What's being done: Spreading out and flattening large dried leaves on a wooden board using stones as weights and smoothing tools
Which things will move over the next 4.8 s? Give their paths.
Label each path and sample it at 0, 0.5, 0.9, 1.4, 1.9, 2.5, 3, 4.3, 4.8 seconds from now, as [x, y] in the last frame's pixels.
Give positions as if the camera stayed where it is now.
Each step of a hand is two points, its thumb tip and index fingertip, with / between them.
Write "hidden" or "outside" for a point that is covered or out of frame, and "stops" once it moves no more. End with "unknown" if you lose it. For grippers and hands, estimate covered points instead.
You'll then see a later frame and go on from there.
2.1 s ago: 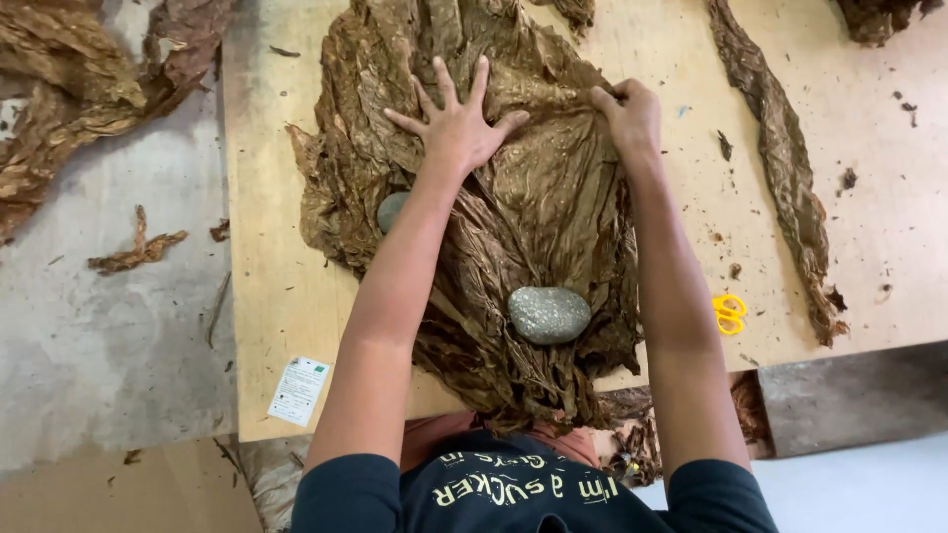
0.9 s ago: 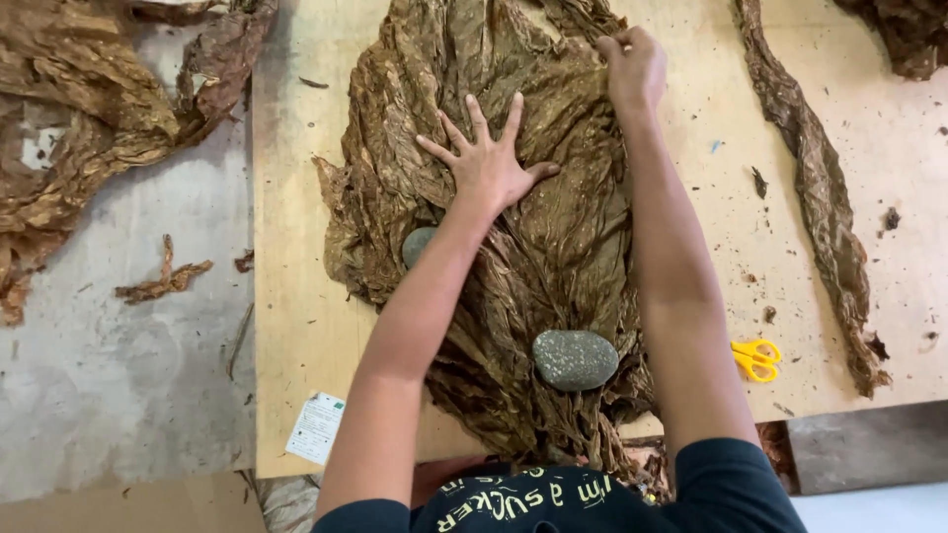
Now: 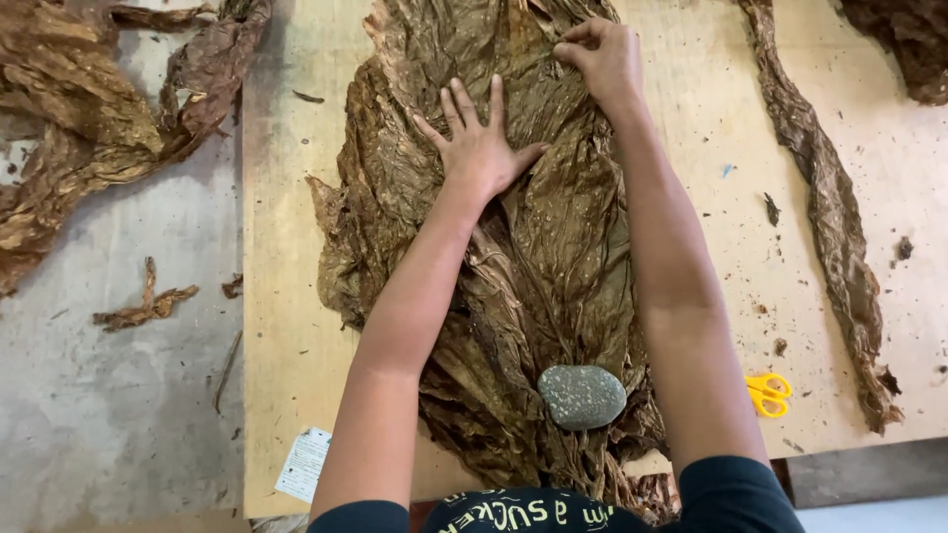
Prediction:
large dried brown leaf: [533, 237] [542, 244] [553, 245] [550, 232] [561, 239] [546, 242] [542, 244] [508, 275] [486, 260]
angular dark gray stone: hidden [641, 245] hidden hidden hidden [614, 225] [679, 208] [602, 227] [588, 217]
left hand: [553, 145]/[494, 74] [551, 138]/[505, 75] [625, 257]/[576, 184] [614, 269]/[583, 197] [676, 279]/[642, 208] [609, 238]/[623, 221] [652, 272]/[641, 219] [492, 320]/[503, 305] [429, 347]/[430, 331]
right hand: [560, 49]/[562, 40] [631, 119]/[633, 130] [617, 187]/[628, 185] [681, 179]/[682, 183] [646, 174]/[644, 171] [600, 242]/[621, 199] [687, 213]/[691, 191] [592, 238]/[605, 211] [419, 275]/[385, 248]

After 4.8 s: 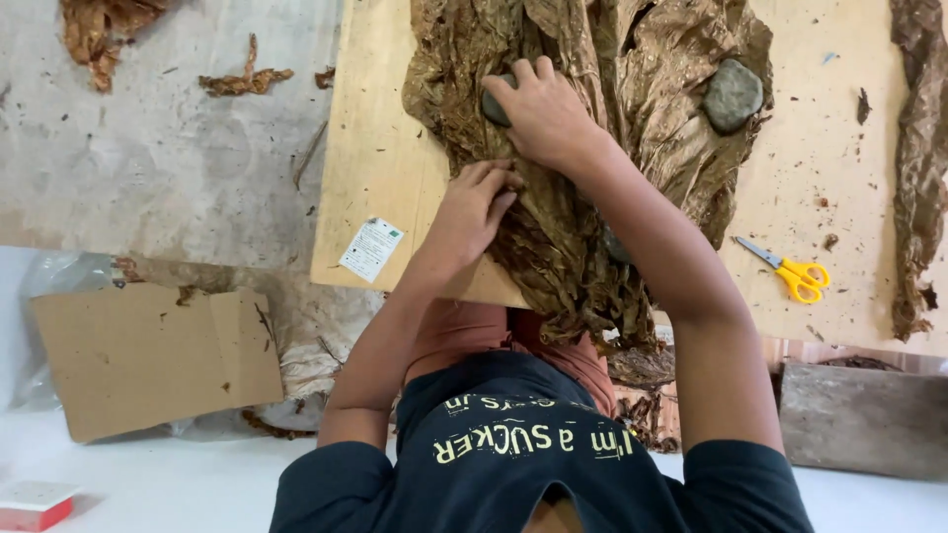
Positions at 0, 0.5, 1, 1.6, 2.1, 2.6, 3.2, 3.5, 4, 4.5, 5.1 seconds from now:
large dried brown leaf: [607, 111] [600, 131] [613, 127] [619, 123] [606, 121] [604, 123] [592, 113] [588, 102] [605, 89] [594, 81] [598, 83]
smooth oval gray-green stone: [507, 99] [631, 56] [678, 132] [672, 117] [668, 121] [668, 116] [631, 106] [543, 120] [506, 122] [493, 128] [507, 119]
left hand: [515, 193]/[517, 179] [537, 175]/[537, 161] [615, 78]/[578, 54] [543, 111]/[529, 37] [533, 123]/[475, 66] [486, 140]/[491, 98] [447, 169]/[436, 94] [446, 175]/[423, 107] [434, 59]/[413, 28] outside outside
right hand: [516, 118]/[489, 77] [630, 95]/outside [722, 122]/[706, 97] [712, 112]/[691, 86] [703, 116]/[684, 88] [700, 112]/[686, 86] [620, 129]/[643, 84] [529, 152]/[537, 93] [489, 157]/[484, 98] [487, 165]/[475, 105] [508, 84]/[492, 74]

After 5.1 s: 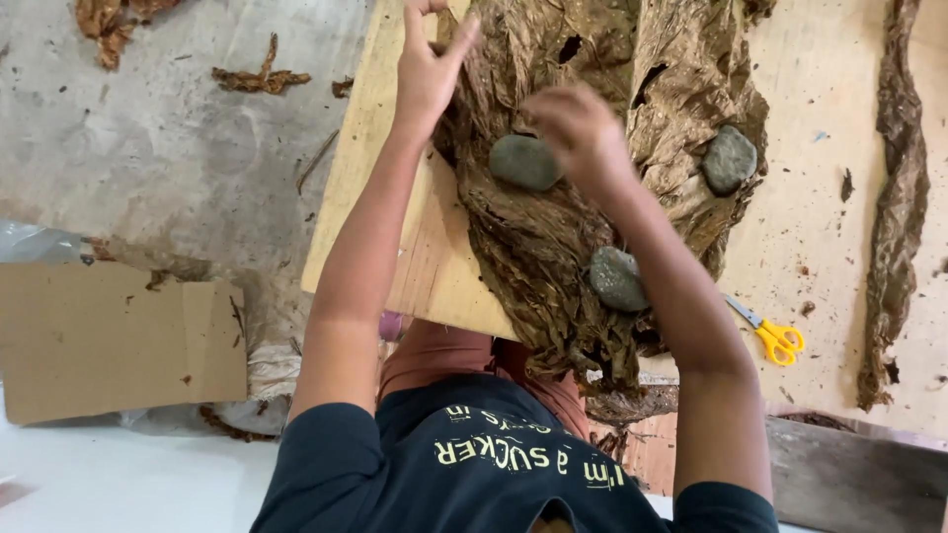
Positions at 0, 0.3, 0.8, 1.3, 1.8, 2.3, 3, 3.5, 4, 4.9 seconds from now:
large dried brown leaf: [622, 133] [618, 139] [622, 134] [629, 128] [617, 126] [616, 145] [601, 174] [609, 172] [613, 161] [604, 150]
left hand: [476, 25]/outside [488, 97]/[493, 65] [500, 114]/[477, 42] [492, 118]/[474, 48] [455, 126]/[460, 75] [441, 116]/[432, 72] [466, 176]/[433, 109] [436, 172]/[442, 141] [446, 173]/[462, 126] [452, 119]/[432, 91]
right hand: [539, 123]/[524, 111] [535, 79]/[588, 72] [566, 51]/[580, 53] [578, 51]/[598, 7] [510, 170]/[511, 116] [502, 199]/[510, 170] [483, 271]/[472, 255] [517, 294]/[530, 238] [503, 331]/[503, 280] [514, 348]/[496, 296]

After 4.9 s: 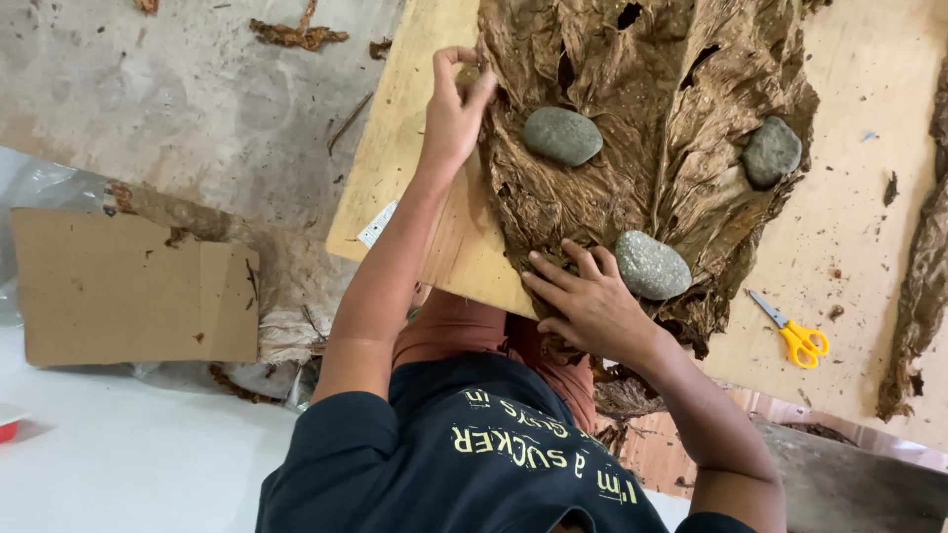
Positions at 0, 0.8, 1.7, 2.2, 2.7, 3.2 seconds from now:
left hand: [494, 88]/[476, 56] [468, 126]/[453, 75] [461, 110]/[459, 96] [490, 62]/[463, 38] [466, 56]/[465, 64] [470, 49]/[468, 37]
right hand: [540, 326]/[526, 272] [481, 215]/[480, 142] [473, 235]/[469, 162] [473, 235]/[472, 163] [474, 239]/[471, 166] [613, 147]/[612, 113]

